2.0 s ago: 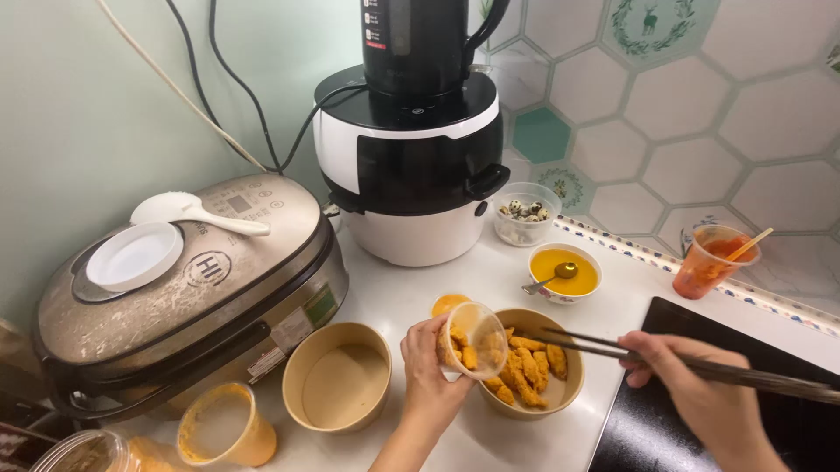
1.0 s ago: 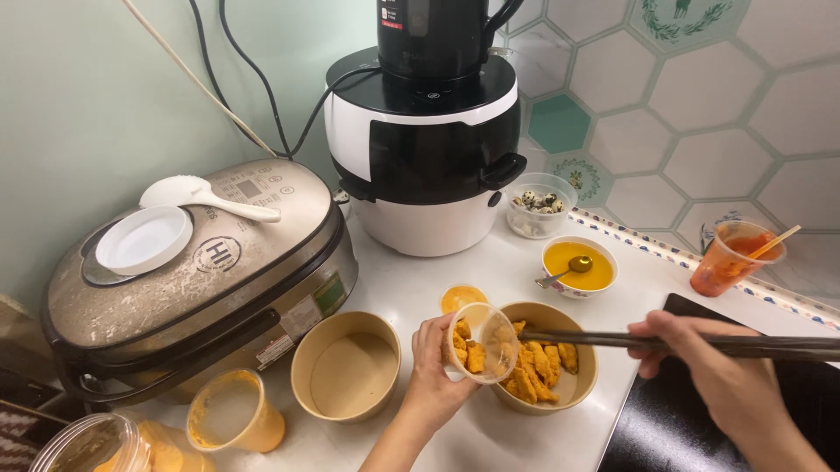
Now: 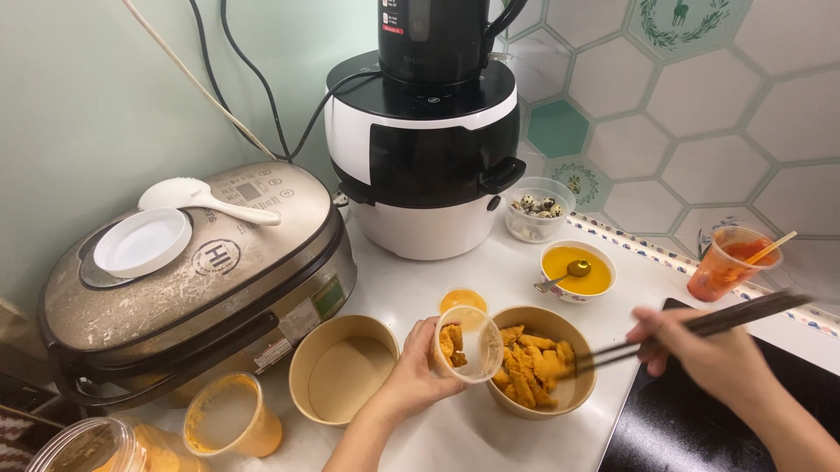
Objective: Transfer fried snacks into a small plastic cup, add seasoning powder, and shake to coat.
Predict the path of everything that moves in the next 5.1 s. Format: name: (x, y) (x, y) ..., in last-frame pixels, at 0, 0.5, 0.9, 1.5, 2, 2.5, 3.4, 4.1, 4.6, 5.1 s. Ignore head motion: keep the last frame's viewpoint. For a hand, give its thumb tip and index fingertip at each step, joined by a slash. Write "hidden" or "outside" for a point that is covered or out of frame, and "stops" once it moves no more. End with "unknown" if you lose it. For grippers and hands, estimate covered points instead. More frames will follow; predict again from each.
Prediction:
clear plastic cup: (466, 345) (492, 342) (488, 345) (459, 334) (475, 343) (469, 327) (490, 352) (465, 328) (504, 353) (450, 322)
pair of long dark chopsticks: (689, 330) (643, 357) (629, 361) (681, 311) (668, 332) (674, 329) (608, 347) (673, 352) (628, 368) (681, 339)
left hand: (470, 383)/(457, 322) (507, 386)/(488, 318) (499, 392)/(487, 324) (472, 374)/(451, 315) (488, 378)/(460, 316) (485, 365)/(449, 305) (494, 377)/(475, 318) (467, 358)/(444, 304) (511, 375)/(489, 316) (462, 353)/(428, 305)
right hand: (651, 317)/(633, 328) (594, 354)/(583, 348) (578, 376)/(573, 362) (712, 277)/(669, 304) (661, 316)/(630, 321) (655, 304)/(619, 324) (566, 334)/(548, 337) (629, 334)/(620, 343) (560, 364)/(549, 349) (683, 311)/(640, 326)

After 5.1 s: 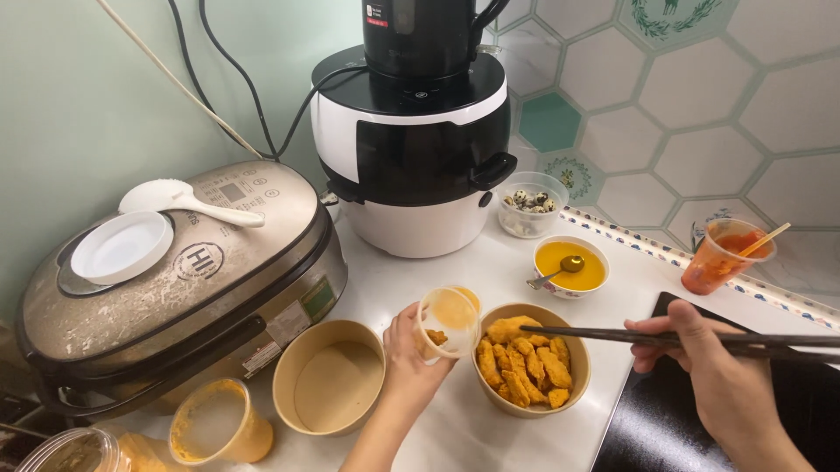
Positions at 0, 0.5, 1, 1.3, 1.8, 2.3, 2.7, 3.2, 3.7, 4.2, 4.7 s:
clear plastic cup: (446, 324) (483, 345) (460, 328) (468, 335) (509, 359) (446, 327) (482, 352) (485, 338) (454, 343) (469, 364) outside
pair of long dark chopsticks: (682, 340) (670, 356) (673, 330) (671, 359) (603, 378) (670, 334) (659, 357) (621, 343) (688, 342) (568, 327) outside
brown paper bowl with fried snacks: (530, 361) (530, 361) (530, 361) (530, 361) (530, 361) (530, 361) (530, 361) (530, 361) (530, 361) (527, 357) outside
left hand: (458, 356)/(423, 306) (491, 375)/(464, 314) (465, 357)/(440, 304) (475, 364)/(448, 309) (521, 384)/(497, 321) (453, 356)/(428, 303) (491, 376)/(474, 318) (473, 364)/(463, 308) (470, 382)/(453, 329) (482, 395)/(475, 348) outside/(820, 461)
right hand: (684, 310)/(640, 326) (640, 345)/(621, 337) (654, 300)/(616, 314) (628, 338)/(613, 334) (537, 369)/(529, 351) (650, 299)/(628, 330) (612, 345)/(604, 336) (572, 324)/(557, 330) (663, 309)/(636, 327) (567, 347)/(568, 347) outside

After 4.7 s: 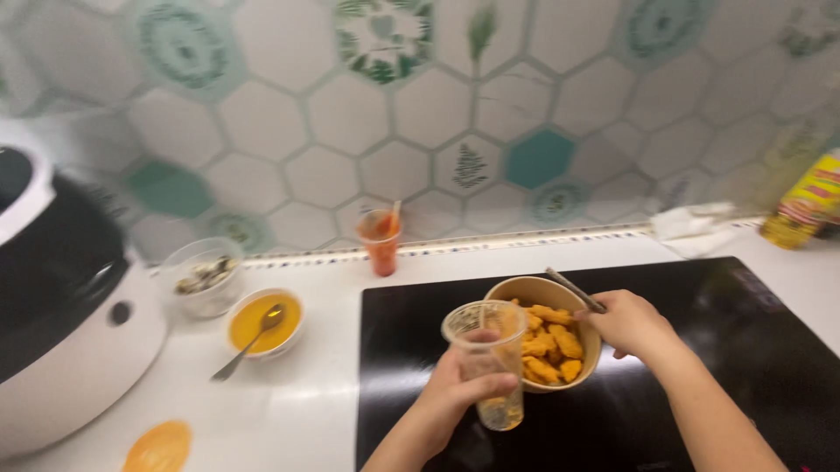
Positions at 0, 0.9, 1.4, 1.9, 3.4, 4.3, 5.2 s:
clear plastic cup: (490, 357) (312, 449) hidden hidden hidden hidden hidden
pair of long dark chopsticks: (579, 294) (351, 361) outside outside outside outside hidden
left hand: (512, 386)/(498, 336) outside/(296, 436) unknown
right hand: (576, 316)/(579, 312) (352, 391)/(360, 383) outside/(239, 454) outside unknown

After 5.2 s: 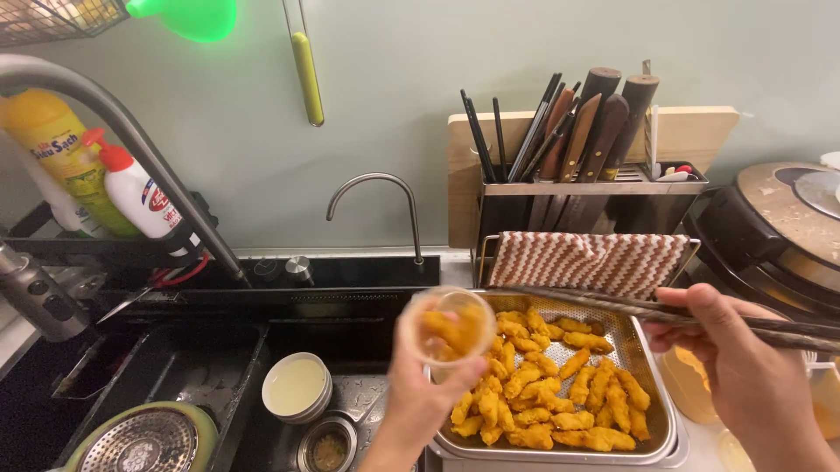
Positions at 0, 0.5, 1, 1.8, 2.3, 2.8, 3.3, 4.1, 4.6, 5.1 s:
clear plastic cup: (448, 329) (438, 337) (439, 345) (459, 343) (478, 334) (516, 374) (507, 347) (490, 344) (508, 339) (502, 344)
pair of long dark chopsticks: (676, 317) (605, 376) (676, 349) (574, 338) (684, 316) (656, 354) (683, 345) (664, 346) (695, 343) (663, 369)
left hand: (485, 365)/(445, 303) (465, 366)/(427, 316) (464, 376)/(426, 314) (481, 377)/(443, 318) (503, 366)/(463, 306) (531, 413)/(510, 335) (538, 390)/(497, 317) (514, 377)/(475, 313) (540, 373)/(494, 307) (529, 375)/(481, 312)
right hand: (693, 300)/(654, 301) (566, 353)/(567, 366) (674, 319)/(641, 343) (542, 328)/(542, 329) (697, 293)/(663, 297) (624, 350)/(628, 343) (729, 325)/(692, 330) (653, 319)/(638, 336) (702, 322)/(663, 323) (634, 347)/(636, 365)

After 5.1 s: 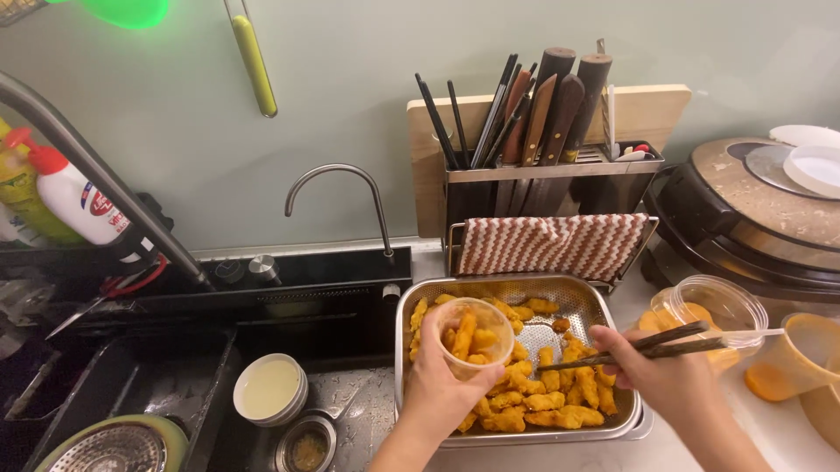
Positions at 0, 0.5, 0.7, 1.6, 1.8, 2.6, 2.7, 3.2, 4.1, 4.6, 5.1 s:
clear plastic cup: (472, 338) (487, 338) (492, 340) (472, 328) (481, 331) (543, 328) (557, 331) (559, 335) (664, 379) (713, 396) (697, 374)
pair of long dark chopsticks: (630, 351) (656, 329) (658, 328) (719, 335) (597, 367) (592, 399) stops
small white plastic spoon: (748, 334) (748, 334) (748, 334) (748, 334) (748, 334) (748, 334) (748, 334) (748, 334) (723, 326) (731, 312) (788, 329)
left hand: (500, 368)/(450, 307) (519, 373)/(473, 305) (524, 374)/(478, 304) (503, 363)/(466, 313) (511, 368)/(465, 304) (580, 358)/(519, 303) (593, 363)/(529, 300) (604, 364)/(537, 302) (715, 410)/(644, 343) (767, 434)/(688, 356) (745, 405)/(667, 337)
right hand: (602, 331)/(605, 349) (655, 302)/(624, 309) (660, 297)/(626, 306) (662, 307)/(643, 306) (582, 371)/(591, 365) (621, 356)/(606, 333) (604, 337)/(596, 314) (569, 346)/(579, 316) (719, 308)/(714, 307) (760, 295)/(738, 292) outside/(816, 305)

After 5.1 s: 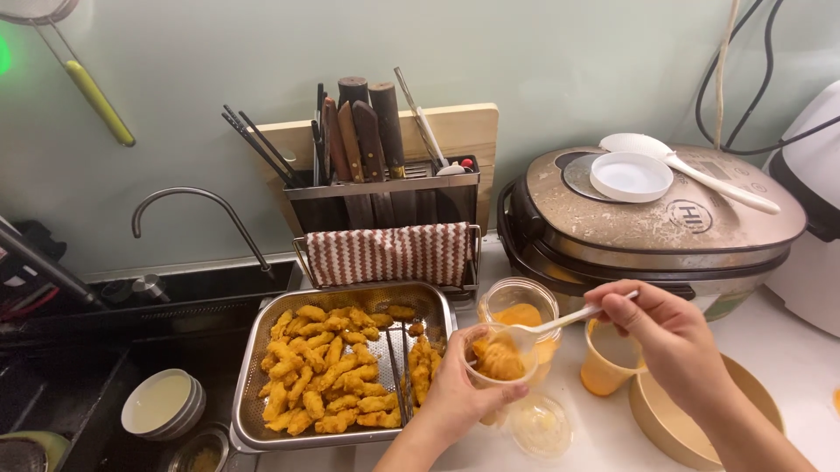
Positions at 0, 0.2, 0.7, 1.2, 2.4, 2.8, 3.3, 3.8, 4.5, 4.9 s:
clear plastic cup: (500, 364) (500, 363) (490, 363) (476, 358) (490, 355) (489, 362) (517, 403) (516, 408) (512, 420) (517, 415)
small white plastic spoon: (567, 319) (561, 317) (569, 286) (545, 316) (537, 306) (541, 309) (539, 323) stops
clear round plastic lid: (539, 425) (539, 425) (539, 425) (539, 425) (539, 425) (539, 425) (539, 425) (576, 428) (514, 408) (519, 405)
left hand: (525, 390)/(488, 332) (525, 391)/(492, 332) (515, 385)/(485, 331) (501, 377)/(471, 327) (514, 377)/(487, 322) (513, 393)/(486, 329) (539, 436)/(498, 370) (535, 444)/(487, 376) (513, 442)/(485, 392) (495, 413)/(489, 378)
right hand: (618, 298)/(598, 295) (610, 306)/(593, 301) (613, 275)/(597, 272) (560, 299)/(548, 300) (577, 296)/(562, 295) (552, 316)/(558, 278) (563, 455)/(569, 441) (572, 456)/(576, 442) (539, 396)/(542, 383) (546, 388)/(532, 386)

